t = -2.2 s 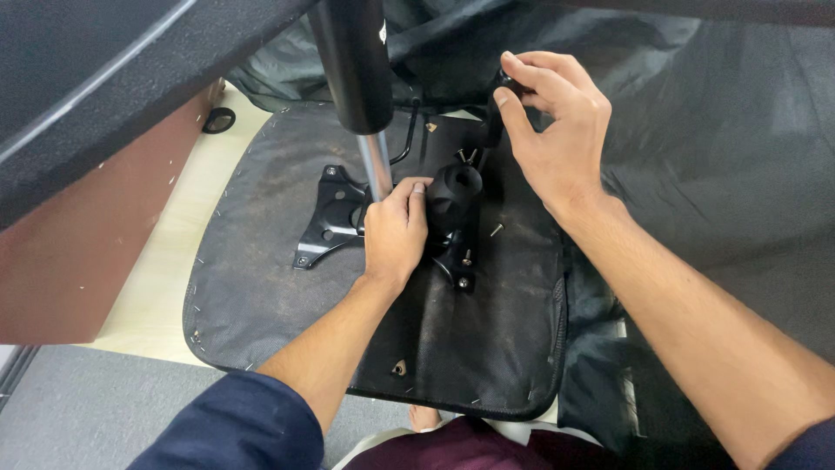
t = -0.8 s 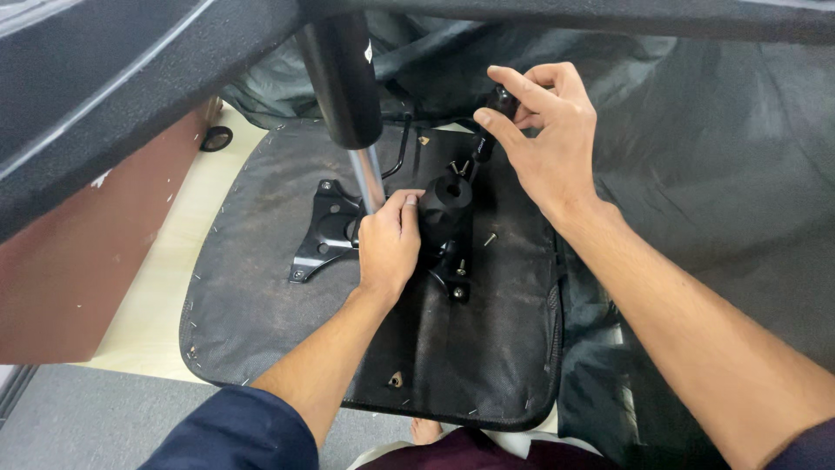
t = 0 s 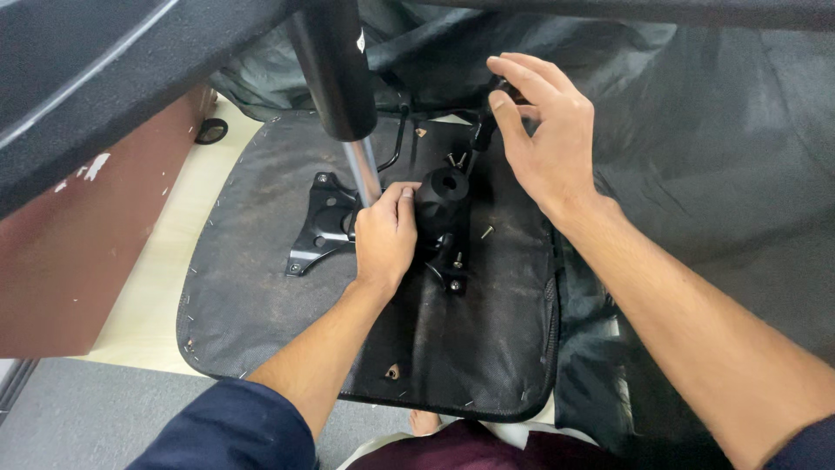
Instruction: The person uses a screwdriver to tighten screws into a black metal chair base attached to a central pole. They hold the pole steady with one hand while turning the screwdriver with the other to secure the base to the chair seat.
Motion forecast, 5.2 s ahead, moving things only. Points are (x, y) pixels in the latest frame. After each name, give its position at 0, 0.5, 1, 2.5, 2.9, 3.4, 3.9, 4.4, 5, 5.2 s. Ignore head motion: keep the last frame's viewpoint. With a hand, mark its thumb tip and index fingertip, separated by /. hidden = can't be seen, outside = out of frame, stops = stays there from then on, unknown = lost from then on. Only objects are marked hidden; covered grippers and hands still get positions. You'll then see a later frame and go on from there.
right hand: (495, 93)/(492, 57) (502, 92)/(512, 67) (489, 96)/(495, 61) (493, 106)/(498, 65) (491, 109)/(492, 60) (492, 109)/(484, 58) (490, 106)/(491, 70) (488, 107)/(489, 70) (492, 127)/(488, 62) (484, 128)/(489, 65)

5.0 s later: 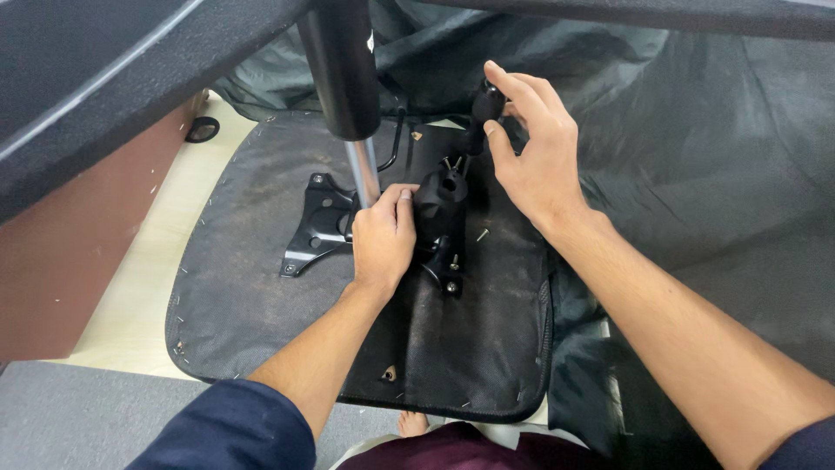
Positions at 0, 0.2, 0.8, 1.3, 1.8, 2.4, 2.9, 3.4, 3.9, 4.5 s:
right hand: (491, 128)/(490, 64) (484, 129)/(491, 68) (507, 109)/(507, 69) (502, 92)/(504, 85) (495, 99)/(507, 77) (510, 91)/(509, 67) (496, 100)/(498, 76) (476, 110)/(477, 70) stops

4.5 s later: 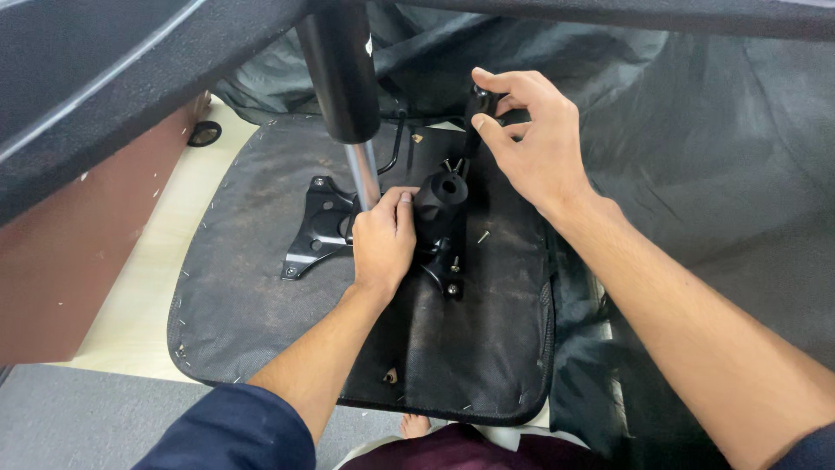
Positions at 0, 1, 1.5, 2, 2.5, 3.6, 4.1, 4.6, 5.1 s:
black-handled screwdriver: (472, 131) (482, 132) (484, 130) (481, 134) (481, 134) (490, 137) (486, 136) (492, 138) (490, 143)
right hand: (479, 119)/(474, 72) (488, 109)/(493, 74) (498, 110)/(498, 70) (492, 117)/(492, 70) (501, 102)/(490, 73) (487, 100)/(516, 88) (491, 113)/(504, 87) (497, 112)/(508, 82) (499, 119)/(511, 96)

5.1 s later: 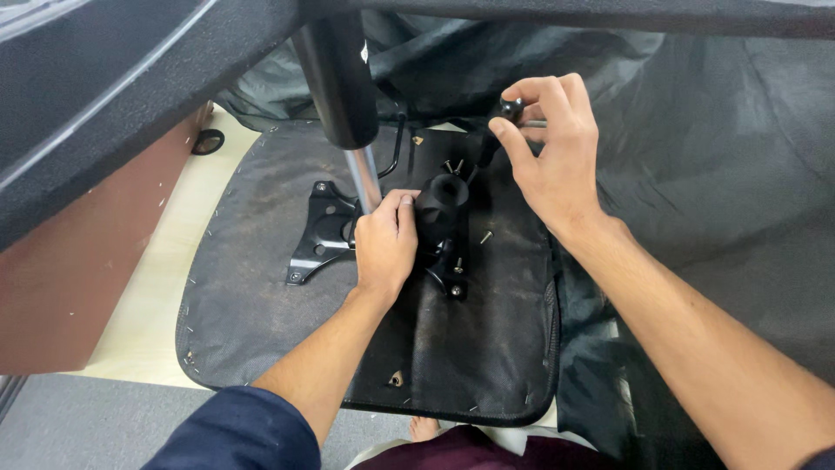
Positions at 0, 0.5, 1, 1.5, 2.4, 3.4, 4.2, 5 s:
black-handled screwdriver: (491, 144) (483, 139) (495, 127) (492, 123) (477, 124) (487, 125) (483, 116) (475, 126)
right hand: (498, 119)/(510, 96) (486, 125)/(498, 89) (501, 89)/(522, 74) (498, 84)/(513, 67) (466, 90)/(487, 74) (493, 101)/(500, 58) (482, 87)/(483, 54) (479, 102)/(479, 68)

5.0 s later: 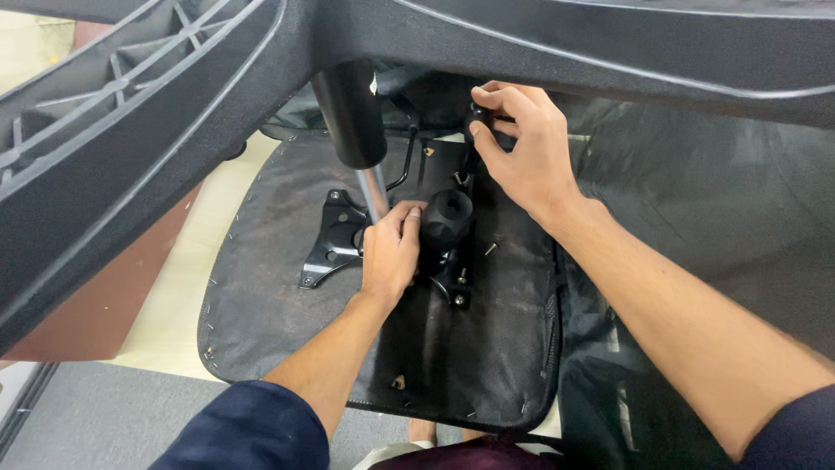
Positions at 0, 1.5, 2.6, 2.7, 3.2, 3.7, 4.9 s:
right hand: (475, 124)/(476, 93) (489, 124)/(498, 103) (472, 121)/(487, 96) (469, 121)/(493, 91) (467, 130)/(467, 97) (475, 131)/(479, 106) (471, 129)/(474, 91)

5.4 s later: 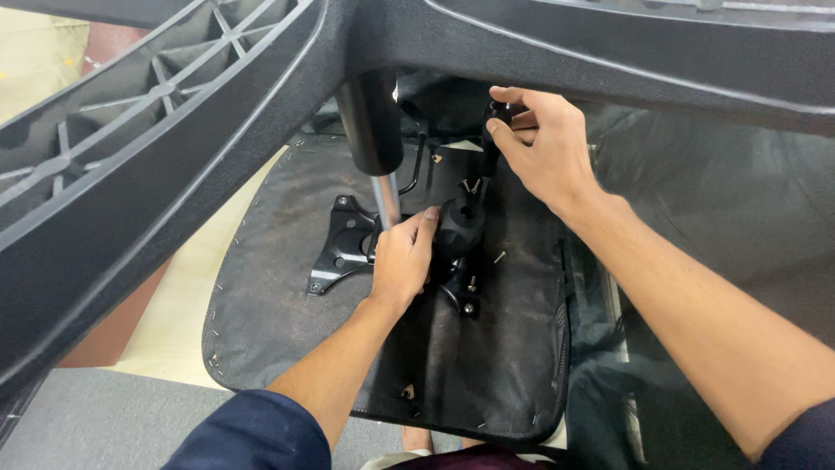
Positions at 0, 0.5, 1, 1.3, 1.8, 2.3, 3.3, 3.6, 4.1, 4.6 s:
left hand: (434, 208)/(446, 228) (432, 210)/(445, 216) (432, 208)/(447, 215) (430, 208)/(445, 215) (441, 209)/(443, 215) (471, 228)/(438, 212) (475, 227)/(440, 211) (475, 226)/(440, 212) (473, 225)/(442, 214) (473, 227)/(444, 218)
right hand: (492, 124)/(495, 93) (498, 117)/(502, 95) (493, 131)/(501, 99) (499, 135)/(499, 102) (490, 137)/(503, 111) (506, 130)/(513, 96) (500, 140)/(507, 112) (501, 138)/(505, 117) (502, 135)/(509, 113) (509, 132)/(511, 107)

